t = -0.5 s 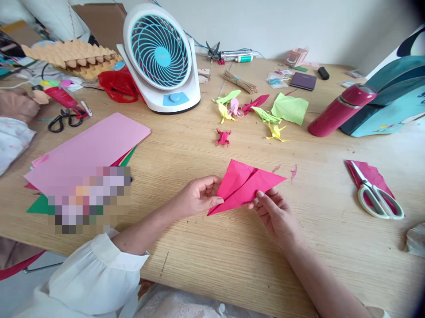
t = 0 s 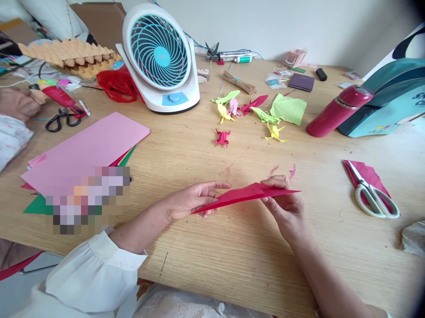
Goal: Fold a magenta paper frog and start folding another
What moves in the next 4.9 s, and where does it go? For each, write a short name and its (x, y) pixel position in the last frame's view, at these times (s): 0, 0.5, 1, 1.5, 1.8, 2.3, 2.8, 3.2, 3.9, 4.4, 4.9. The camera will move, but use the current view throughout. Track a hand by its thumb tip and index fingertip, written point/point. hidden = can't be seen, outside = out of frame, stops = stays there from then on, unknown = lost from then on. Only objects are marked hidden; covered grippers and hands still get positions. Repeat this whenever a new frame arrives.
magenta origami paper: (246, 193) (247, 209) (248, 202) (241, 204) (234, 205) (230, 205) (234, 205) (236, 202) (238, 204) (242, 206) (242, 212)
left hand: (224, 199)/(233, 188) (227, 202)/(232, 192) (230, 209)/(241, 204) (231, 211)/(242, 206) (225, 205)/(235, 205) (225, 191)/(223, 205) (221, 200)/(216, 205) (228, 199)/(222, 204) (233, 204)/(227, 211) (230, 210)/(230, 213) (229, 207)/(233, 201)
right hand: (263, 194)/(262, 184) (257, 190)/(256, 190) (250, 199)/(255, 186) (250, 206)/(241, 187) (251, 214)/(236, 194) (250, 216)/(231, 198) (250, 212)/(240, 188) (255, 209)/(241, 187) (255, 209)/(244, 185) (241, 209)/(245, 182) (241, 208)/(243, 196)

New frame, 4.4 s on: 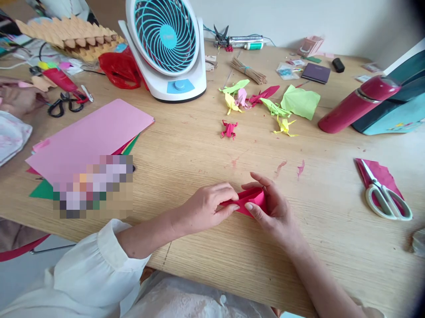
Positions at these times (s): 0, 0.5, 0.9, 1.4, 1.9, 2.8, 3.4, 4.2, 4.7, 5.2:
left hand: (236, 203)/(235, 207) (235, 200)/(240, 195) (240, 200)/(240, 189) (236, 193)/(238, 190) (239, 197)/(237, 192) (239, 195)/(241, 190) (239, 195)/(242, 191) stops
right hand: (247, 203)/(251, 176) (248, 202)/(250, 190) (251, 198)/(254, 196) (250, 199)/(255, 193) (251, 196)/(252, 198) (252, 199)/(254, 199) (252, 201)/(254, 200) stops

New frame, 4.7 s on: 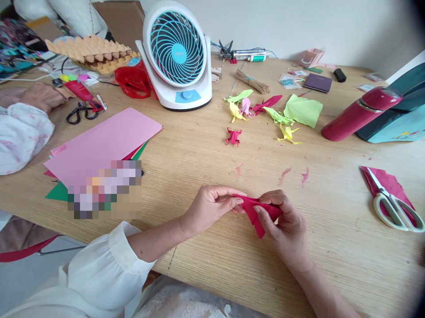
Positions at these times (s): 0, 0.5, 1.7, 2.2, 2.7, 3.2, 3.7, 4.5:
magenta origami paper: (257, 211) (257, 211) (261, 213) (260, 212) (262, 212) (263, 211) (266, 213) (261, 208)
left hand: (245, 202)/(248, 198) (245, 202)/(249, 197) (244, 203)/(252, 200) (244, 202)/(249, 200) (245, 202)/(250, 199) (246, 204)/(247, 204) (245, 204)/(245, 208) (243, 200)/(243, 203)
right hand: (257, 208)/(261, 209) (257, 208)/(261, 208) (255, 205)/(257, 208) (254, 203)/(256, 208) (256, 203)/(258, 209) (253, 207)/(257, 213) (251, 208)/(253, 215) (254, 205)/(256, 207)

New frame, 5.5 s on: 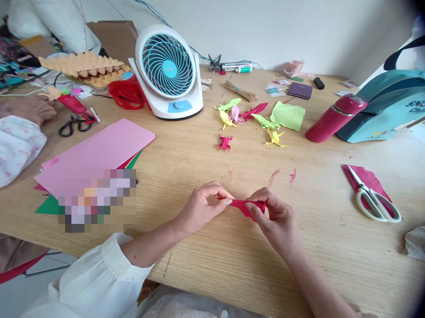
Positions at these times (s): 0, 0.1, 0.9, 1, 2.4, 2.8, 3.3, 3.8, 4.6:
left hand: (231, 200)/(233, 205) (234, 203)/(236, 206) (232, 202)/(236, 208) (232, 202)/(236, 208) (233, 202)/(235, 208) (237, 207)/(237, 211) (231, 202)/(232, 209) stops
right hand: (247, 204)/(248, 209) (246, 207)/(245, 211) (240, 209)/(241, 206) (240, 209)/(241, 211) (244, 204)/(247, 210) (242, 207)/(242, 212) (242, 208)/(245, 208) (244, 210)/(245, 213) (244, 206)/(246, 209)

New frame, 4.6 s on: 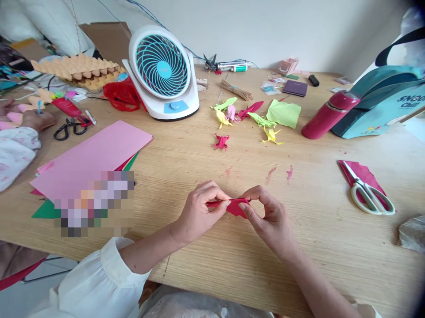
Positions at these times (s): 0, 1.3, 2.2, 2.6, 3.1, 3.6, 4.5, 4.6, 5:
magenta origami paper: (235, 206) (241, 184) (240, 200) (237, 193) (237, 194) (237, 195) (239, 193) stops
left hand: (228, 199)/(229, 206) (232, 180)/(224, 189) (246, 215)/(242, 211) (245, 206)/(240, 205) (246, 206)/(241, 205) (242, 200)/(225, 203) (244, 215)/(229, 213) (243, 213)/(228, 213) (237, 208)/(210, 203)
right hand: (241, 204)/(243, 207) (231, 205)/(229, 199) (240, 223)/(253, 229) (239, 216)/(248, 225) (239, 212)/(245, 222) (239, 213)/(249, 223) stops

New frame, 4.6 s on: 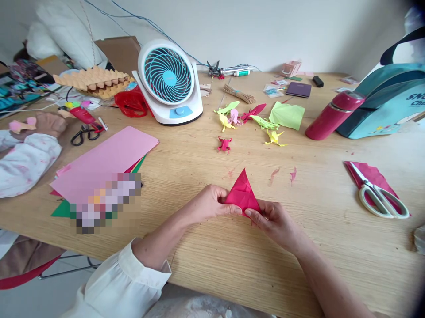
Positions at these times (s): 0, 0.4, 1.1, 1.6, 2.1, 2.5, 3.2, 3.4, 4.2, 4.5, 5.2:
magenta origami paper: (242, 194) (243, 195) (240, 201) (239, 202) (239, 204) (240, 204) (240, 210) (240, 212) (238, 217) (237, 216) (238, 220)
left hand: (245, 213)/(230, 213) (239, 208)/(213, 204) (241, 218)/(215, 214) (237, 216)/(214, 213) (238, 218)/(218, 217) (240, 218)/(221, 220) (247, 226)/(247, 235) (244, 223)/(240, 231) (241, 223)/(233, 229) (240, 220)/(229, 226) (247, 233)/(229, 229)
right hand: (245, 211)/(253, 223) (244, 211)/(254, 223) (242, 219)/(252, 230) (243, 221)/(254, 231) (242, 223)/(252, 233) (241, 225)/(250, 230) (239, 231)/(248, 238) (239, 231)/(249, 238) (239, 233)/(251, 242) (238, 230)/(247, 240) (238, 230)/(256, 236)

